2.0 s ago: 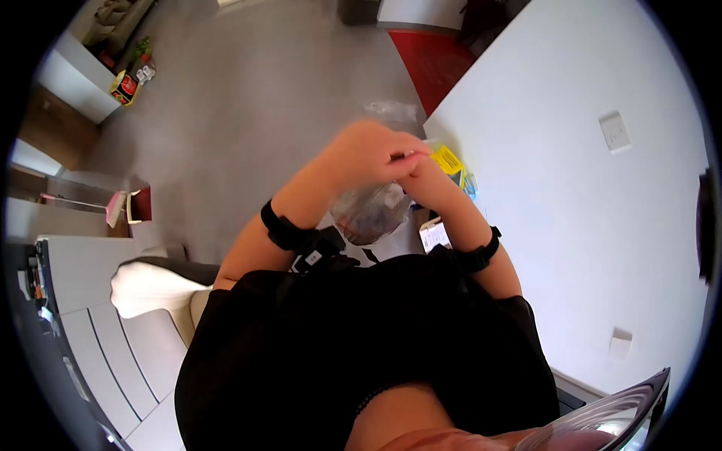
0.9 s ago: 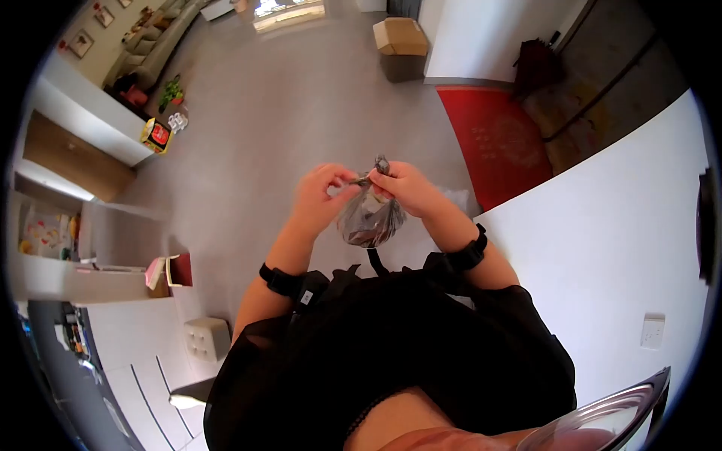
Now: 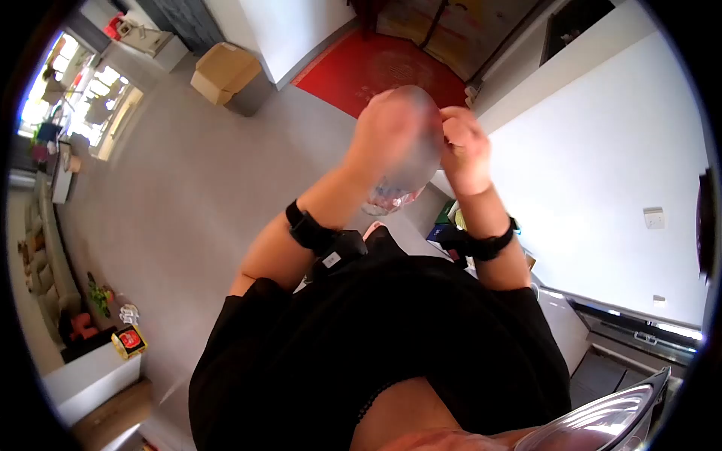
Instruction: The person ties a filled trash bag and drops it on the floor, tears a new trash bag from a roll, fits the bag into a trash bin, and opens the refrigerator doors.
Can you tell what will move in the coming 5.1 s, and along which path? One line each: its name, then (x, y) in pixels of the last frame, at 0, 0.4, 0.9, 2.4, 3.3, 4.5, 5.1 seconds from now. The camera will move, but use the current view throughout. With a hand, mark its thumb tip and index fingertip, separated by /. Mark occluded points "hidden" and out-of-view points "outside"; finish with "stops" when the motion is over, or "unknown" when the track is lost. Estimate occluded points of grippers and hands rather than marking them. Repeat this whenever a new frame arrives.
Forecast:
filled gray trash bag: (397, 180) (407, 124) (402, 97) (427, 91) (455, 105) (401, 176) (410, 177)
left hand: (421, 112)/(429, 114) (410, 53)/(418, 57) (437, 51)/(436, 58) (458, 57)/(471, 58) (502, 87)/(505, 87) (415, 163)/(409, 164) (412, 170)/(408, 169)
right hand: (441, 130)/(443, 125) (450, 107)/(464, 110) (450, 76)/(443, 76) (464, 90)/(465, 83) (506, 106)/(506, 97) (425, 175)/(443, 175) (361, 279)/(360, 282)

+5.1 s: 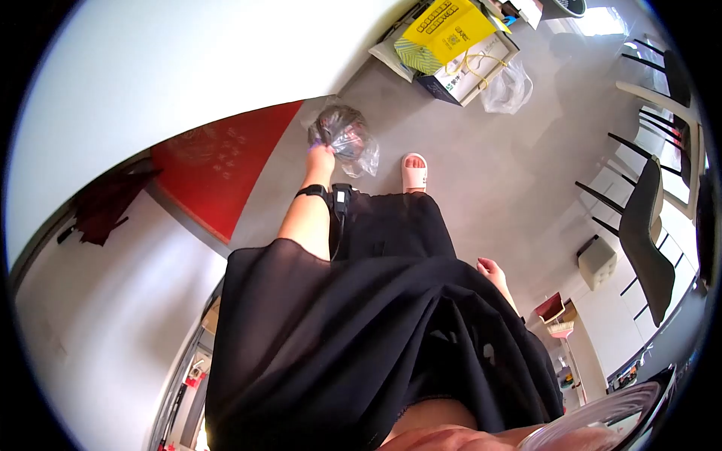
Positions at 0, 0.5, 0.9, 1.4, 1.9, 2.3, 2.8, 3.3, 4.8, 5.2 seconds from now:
filled gray trash bag: (343, 133) (346, 130) (346, 129) (335, 130) (340, 125) (346, 119) (342, 123) (342, 123) hidden hidden
left hand: (332, 147)/(331, 150) (328, 130)/(321, 131) (334, 141)/(323, 123) (303, 147)/(312, 146) (309, 117)/(315, 123) (322, 101)/(330, 102) (329, 125)/(303, 125) (277, 299)/(277, 287) (538, 350)/(538, 338) (583, 337)/(581, 330)
right hand: (478, 265)/(480, 260) (470, 253)/(467, 247) (467, 254)/(467, 248) (466, 257)/(465, 252) (462, 257)/(462, 253) (466, 257)/(464, 250) (470, 256)/(468, 249) (531, 293)/(532, 283) (487, 391)/(486, 385) (491, 396)/(487, 391)

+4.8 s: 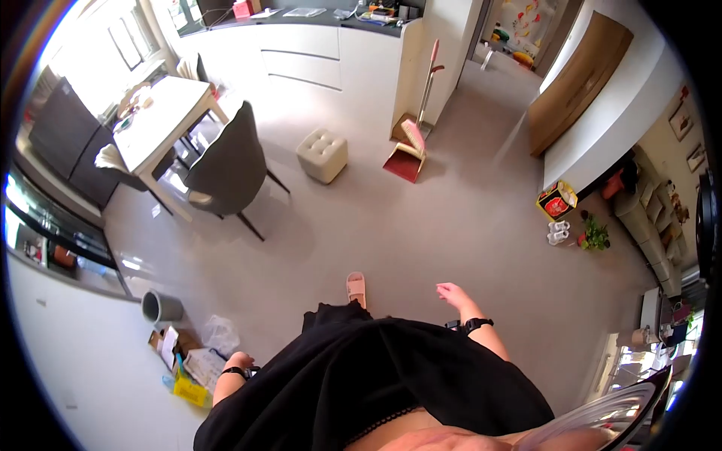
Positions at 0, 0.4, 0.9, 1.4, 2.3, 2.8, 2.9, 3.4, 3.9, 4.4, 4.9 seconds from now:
roll of gray trash bags: hidden hidden hidden hidden outside outside outside outside (391, 26) (395, 34) (398, 40)
left hand: (253, 361)/(249, 362) (310, 208)/(310, 212) (322, 181)/(321, 186) (326, 131)/(324, 136) outside outside outside outside (382, 27)/(381, 25) (387, 31)/(385, 33) (375, 10)/(375, 10)
right hand: (437, 290)/(436, 288) (461, 261)/(461, 265) (483, 174)/(485, 179) (453, 117)/(454, 121) (420, 68)/(421, 74) (417, 68)/(418, 74) (417, 68)/(418, 74) (412, 35)/(408, 41) (391, 22)/(391, 24) (401, 28)/(393, 30) (403, 34)/(394, 38)

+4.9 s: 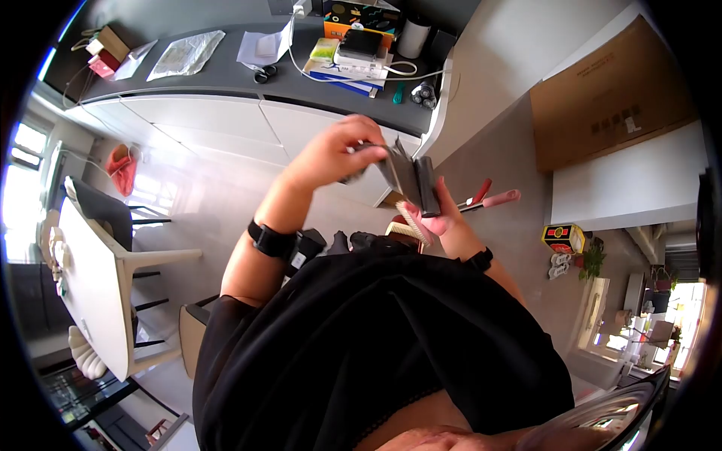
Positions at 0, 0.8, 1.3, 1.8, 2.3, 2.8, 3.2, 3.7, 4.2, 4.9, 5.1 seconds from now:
roll of gray trash bags: (426, 187) (428, 196) (450, 188) (441, 147) (458, 147) (462, 141) (447, 141) (433, 102) (395, 88) (406, 104) (414, 115)
new gray trash bag: (389, 167) (298, 172) (309, 180) (377, 184) (380, 170) (380, 180) (371, 188) (336, 149) (315, 153) (351, 177) (344, 185)
left hand: (379, 152)/(381, 147) (164, 164)/(172, 143) (173, 185)/(165, 182) (404, 168)/(403, 140) (393, 147)/(395, 140) (399, 132)/(400, 125) (410, 149)/(406, 132) (417, 144)/(405, 143) (377, 141)/(375, 141) (368, 122)/(368, 118) (371, 132)/(373, 124)
right hand: (442, 177)/(415, 176) (439, 182)/(417, 182) (449, 176)/(440, 173) (434, 138)/(423, 131) (474, 134)/(449, 124) (475, 137)/(455, 116) (440, 139)/(441, 124) (421, 104)/(438, 93) (382, 98)/(403, 94) (402, 84)/(396, 85) (396, 108)/(401, 93)

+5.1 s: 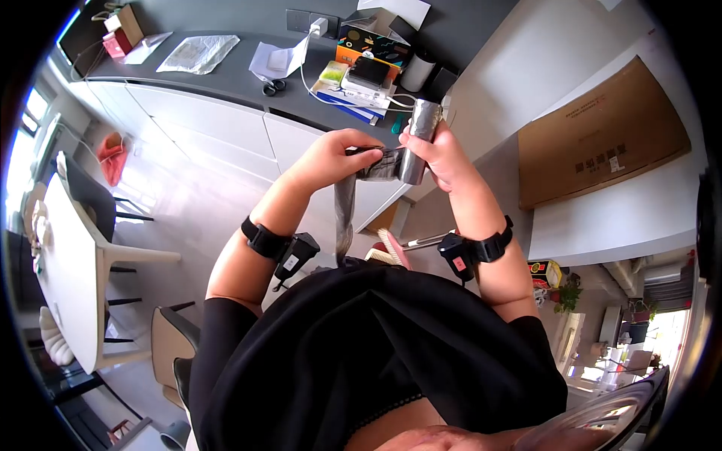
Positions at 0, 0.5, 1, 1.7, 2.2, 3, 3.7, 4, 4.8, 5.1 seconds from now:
roll of gray trash bags: (419, 142) (420, 156) (415, 158) (430, 137) (419, 140) (479, 108) hidden hidden hidden hidden
new gray trash bag: (345, 201) (347, 195) (355, 221) (364, 201) (357, 214) (354, 200) (289, 226) (289, 236) (318, 414) outside
left hand: (377, 153)/(379, 147) (383, 164)/(383, 156) (391, 180)/(388, 176) (403, 148)/(398, 149) (402, 183)/(392, 181) (370, 173)/(355, 168) (306, 193)/(299, 196) (281, 199)/(286, 193) outside/(280, 443) outside
right hand: (404, 133)/(409, 120) (402, 155)/(411, 133) (397, 157)/(408, 134) (421, 120)/(417, 119) (404, 138)/(417, 116) (470, 115)/(477, 82) unknown

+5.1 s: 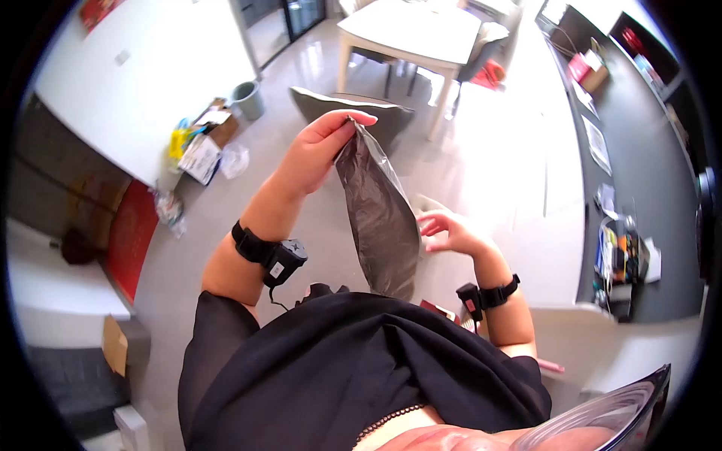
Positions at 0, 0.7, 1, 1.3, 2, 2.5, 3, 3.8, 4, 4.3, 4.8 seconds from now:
new gray trash bag: (378, 214) (195, 198) (219, 150) (215, 95) (206, 51) (227, 35) (236, 25) (241, 23) (250, 32) (261, 64) outside
left hand: (350, 126)/(369, 120) (137, 177)/(140, 171) (168, 134)/(159, 132) (209, 89)/(209, 79) (197, 49)/(199, 42) (214, 33)/(215, 34) (214, 29)/(216, 28) (224, 17)/(220, 24) (240, 37)/(239, 40) (238, 69)/(237, 75) outside
right hand: (428, 251)/(420, 220) (282, 222)/(286, 222) (253, 130)/(255, 132) (221, 81)/(215, 88) (217, 45)/(216, 48) (240, 29)/(242, 34) (259, 14)/(260, 16) (249, 19)/(250, 19) (260, 29)/(258, 30) (283, 62)/(285, 64) outside

